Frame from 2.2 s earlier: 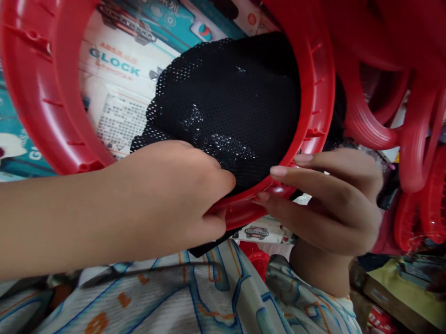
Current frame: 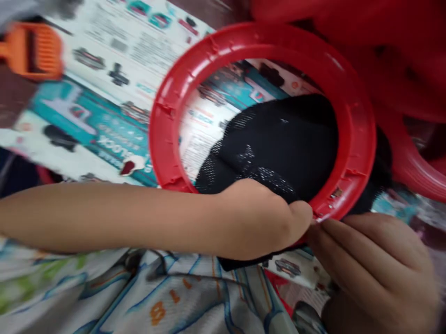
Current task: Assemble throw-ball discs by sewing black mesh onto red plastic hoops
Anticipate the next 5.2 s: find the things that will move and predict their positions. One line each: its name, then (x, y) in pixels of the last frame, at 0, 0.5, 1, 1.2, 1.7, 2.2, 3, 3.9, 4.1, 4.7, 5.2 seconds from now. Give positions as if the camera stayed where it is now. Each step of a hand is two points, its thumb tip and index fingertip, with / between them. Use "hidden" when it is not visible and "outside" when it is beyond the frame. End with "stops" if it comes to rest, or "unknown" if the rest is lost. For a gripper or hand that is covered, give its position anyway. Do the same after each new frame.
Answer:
red plastic hoop with pegs: (262, 135) (276, 150) (268, 153) (265, 152) (263, 161) (265, 168) (263, 170) (253, 163) (246, 157) (255, 163) (274, 191)
black mesh with Throw Ball logo: (272, 153) (272, 153) (272, 153) (272, 153) (272, 153) (272, 153) (272, 153) (272, 153) (272, 153) (263, 163) hidden

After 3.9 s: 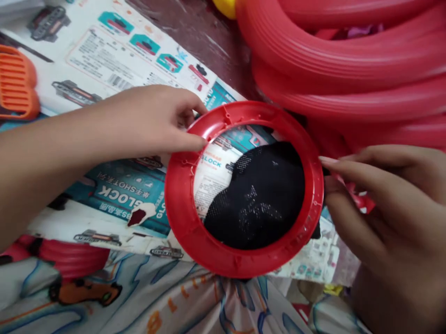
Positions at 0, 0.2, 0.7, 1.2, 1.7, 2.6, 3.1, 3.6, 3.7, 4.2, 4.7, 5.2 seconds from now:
red plastic hoop with pegs: (244, 188) (238, 183) (245, 188) (266, 221) (266, 221) (266, 221) (266, 221) (266, 221) (266, 221) (266, 221) (266, 221) (266, 213)
black mesh with Throw Ball logo: (258, 198) (258, 198) (263, 208) hidden (345, 304) outside outside outside outside hidden (264, 210) (270, 210)
left hand: (206, 140)/(206, 127) (205, 129)/(201, 120) (204, 145)/(207, 125) (270, 199)/(260, 150) unknown
right hand: (322, 183)/(322, 158) (290, 222)/(294, 209) (281, 213)/(273, 209) unknown

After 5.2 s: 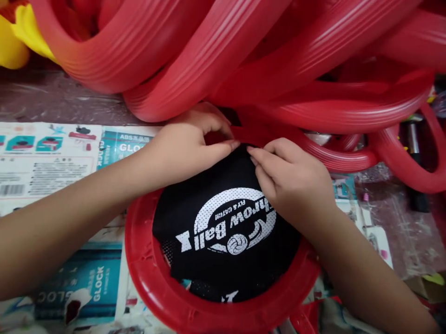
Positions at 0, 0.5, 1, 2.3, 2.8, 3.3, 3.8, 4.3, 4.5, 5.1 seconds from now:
red plastic hoop with pegs: (224, 227) (220, 224) (220, 224) (211, 271) (209, 287) (219, 314) (220, 321) (224, 323) outside hidden
black mesh with Throw Ball logo: (229, 221) (226, 218) (226, 217) (225, 225) (227, 252) (237, 279) (240, 281) (239, 275) (245, 311) hidden
left hand: (239, 141)/(232, 142) (231, 139)/(226, 145) (227, 137)/(224, 143) (234, 165)/(223, 151) (244, 181)/(230, 182) (251, 209)/(224, 212) (249, 206)/(223, 213) (243, 197)/(228, 201) unknown
right hand: (258, 159)/(247, 150) (258, 157)/(247, 144) (258, 155)/(245, 145) (253, 170)/(242, 165) (273, 210)/(249, 194) (292, 237)/(267, 214) (291, 239)/(265, 213) (290, 237)/(269, 205) unknown

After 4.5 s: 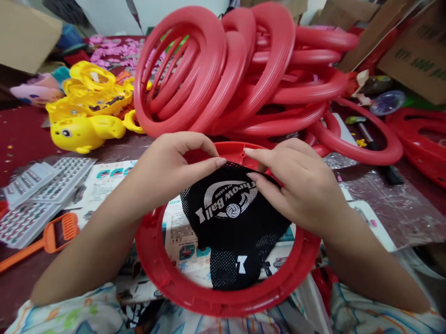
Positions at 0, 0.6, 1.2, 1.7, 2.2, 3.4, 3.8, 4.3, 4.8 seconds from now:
red plastic hoop with pegs: (228, 228) (199, 248) (207, 242) (210, 237) (215, 234) (220, 230) stops
black mesh with Throw Ball logo: (233, 202) (212, 209) (217, 212) (218, 210) (221, 208) (228, 204) stops
left hand: (225, 159)/(216, 162) (211, 173)/(214, 159) (217, 176)/(208, 181) (225, 178)/(214, 177) (225, 175)/(210, 178) (222, 172)/(204, 177) (221, 170)/(207, 179) stops
right hand: (253, 170)/(245, 150) (242, 169)/(226, 150) (245, 171)/(230, 151) (239, 175)/(225, 157) (243, 174)/(245, 167) (258, 168)/(259, 175) (258, 169)/(258, 175) (258, 172)/(258, 179) (255, 179)/(247, 174)

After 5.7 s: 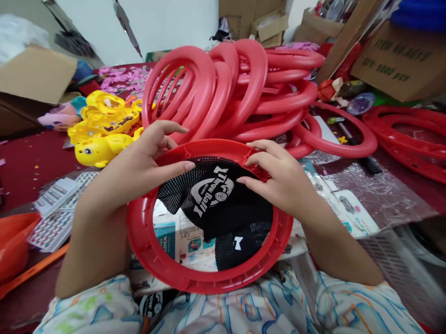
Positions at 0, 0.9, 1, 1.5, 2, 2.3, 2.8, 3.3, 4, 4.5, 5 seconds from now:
red plastic hoop with pegs: (210, 216) (214, 219) (217, 220) (217, 222) (217, 222) (212, 214) (198, 218) (184, 222) stops
black mesh with Throw Ball logo: (213, 195) (210, 198) (210, 199) (211, 201) (211, 200) (200, 195) (184, 198) (168, 201) (177, 199) stops
left hand: (190, 161)/(186, 134) (219, 171)/(219, 174) (219, 173)/(217, 175) (220, 173)/(216, 176) (218, 172)/(213, 177) (201, 166)/(198, 170) unknown
right hand: (242, 177)/(248, 168) (229, 176)/(230, 176) (226, 178)/(231, 179) (230, 173)/(234, 179) (232, 173)/(234, 180) (238, 173)/(243, 171) (201, 229)/(194, 169) (194, 207)/(189, 201) (211, 189)/(204, 177) (215, 185)/(206, 177) (217, 182)/(209, 172)

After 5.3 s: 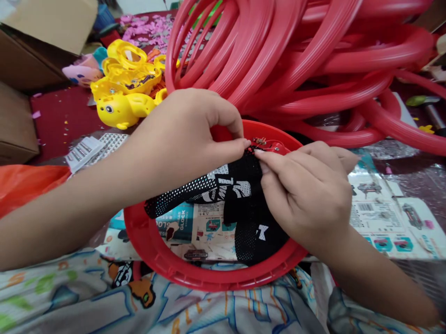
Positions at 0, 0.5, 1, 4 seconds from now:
left hand: (240, 137)/(236, 146) (232, 139)/(224, 148) (234, 139)/(226, 145) unknown
right hand: (264, 166)/(255, 148) (275, 157)/(264, 151) (280, 154)/(267, 154) (275, 188)/(267, 180)

